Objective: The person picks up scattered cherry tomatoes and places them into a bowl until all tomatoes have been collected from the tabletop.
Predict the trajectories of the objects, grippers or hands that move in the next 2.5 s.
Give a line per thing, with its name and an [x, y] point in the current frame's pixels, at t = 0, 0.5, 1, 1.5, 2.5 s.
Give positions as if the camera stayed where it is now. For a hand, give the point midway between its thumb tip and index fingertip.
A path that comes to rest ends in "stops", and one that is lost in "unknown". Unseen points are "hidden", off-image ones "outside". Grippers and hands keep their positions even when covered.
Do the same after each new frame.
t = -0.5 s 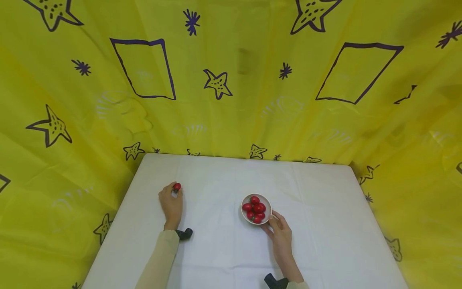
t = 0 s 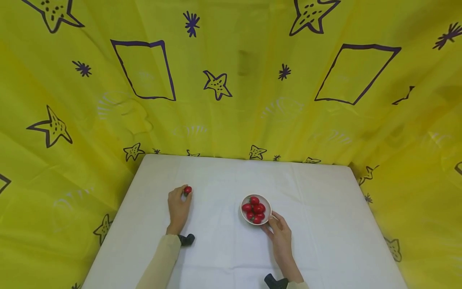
red cherry tomato: [188, 190] [204, 190] [220, 193] [236, 201] [251, 213]
left hand: [192, 190] [209, 191] [225, 194] [242, 202] [256, 215]

